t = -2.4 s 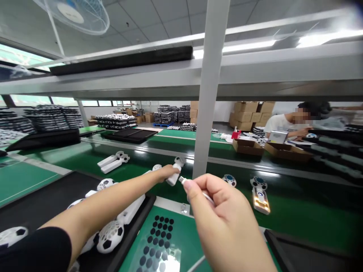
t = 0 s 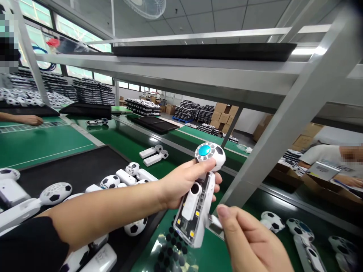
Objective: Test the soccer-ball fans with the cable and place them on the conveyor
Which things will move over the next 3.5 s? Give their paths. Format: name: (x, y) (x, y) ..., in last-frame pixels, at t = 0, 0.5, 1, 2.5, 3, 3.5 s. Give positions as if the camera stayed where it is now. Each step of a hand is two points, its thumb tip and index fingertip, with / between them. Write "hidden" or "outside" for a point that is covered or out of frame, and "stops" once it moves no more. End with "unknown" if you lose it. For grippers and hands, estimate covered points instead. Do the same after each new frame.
white charging cable: (214, 221) (216, 221) (218, 220) hidden (254, 236) (266, 214)
soccer-ball handheld fan: (199, 193) (202, 202) (203, 209) (194, 156) (221, 173) hidden
soccer-ball handheld fan: hidden hidden hidden (220, 209) (220, 209) (242, 180)
left hand: (216, 159)/(217, 175) (227, 172)/(219, 172) (223, 182)/(215, 174) (218, 147)/(209, 141) (246, 193)/(242, 187) (231, 166)/(232, 175)

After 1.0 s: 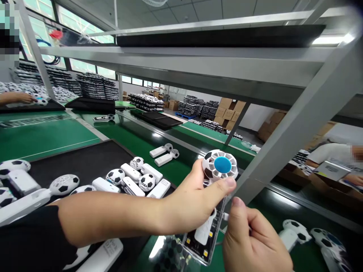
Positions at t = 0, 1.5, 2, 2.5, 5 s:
white charging cable: (226, 217) hidden (270, 237) (282, 215) (264, 200)
soccer-ball handheld fan: (210, 206) (222, 158) (248, 178) hidden outside
soccer-ball handheld fan: hidden (227, 206) (227, 206) (248, 176) (214, 157)
left hand: (233, 179)/(223, 170) (228, 142)/(217, 136) (252, 191)/(248, 185) (238, 163)/(238, 172) (216, 146)/(214, 159)

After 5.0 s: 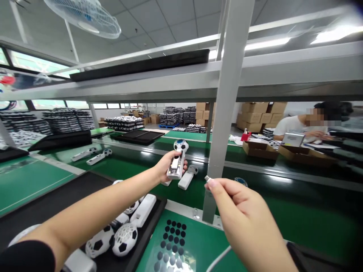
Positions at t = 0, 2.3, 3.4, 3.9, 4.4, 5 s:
white charging cable: (208, 181) (218, 188) (181, 199) (209, 184) (192, 198) (182, 206)
soccer-ball handheld fan: (178, 159) (199, 182) stops
soccer-ball handheld fan: (188, 177) (187, 168) (166, 195) (172, 173) (174, 186) (174, 186)
left hand: (181, 148)/(182, 160) (190, 159)/(191, 170) (178, 172)/(182, 180) (181, 168)/(179, 168) outside outside
right hand: (207, 179)/(203, 191) (218, 184)/(223, 212) (187, 195)/(191, 217) (207, 183)/(206, 201) (195, 197)/(201, 224) (180, 208)/(188, 218)

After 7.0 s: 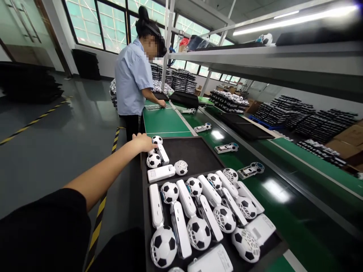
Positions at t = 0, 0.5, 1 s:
soccer-ball handheld fan: (161, 149) (180, 144) outside
left hand: (159, 144)/(152, 139) (189, 142)/(183, 141) outside/(263, 249)

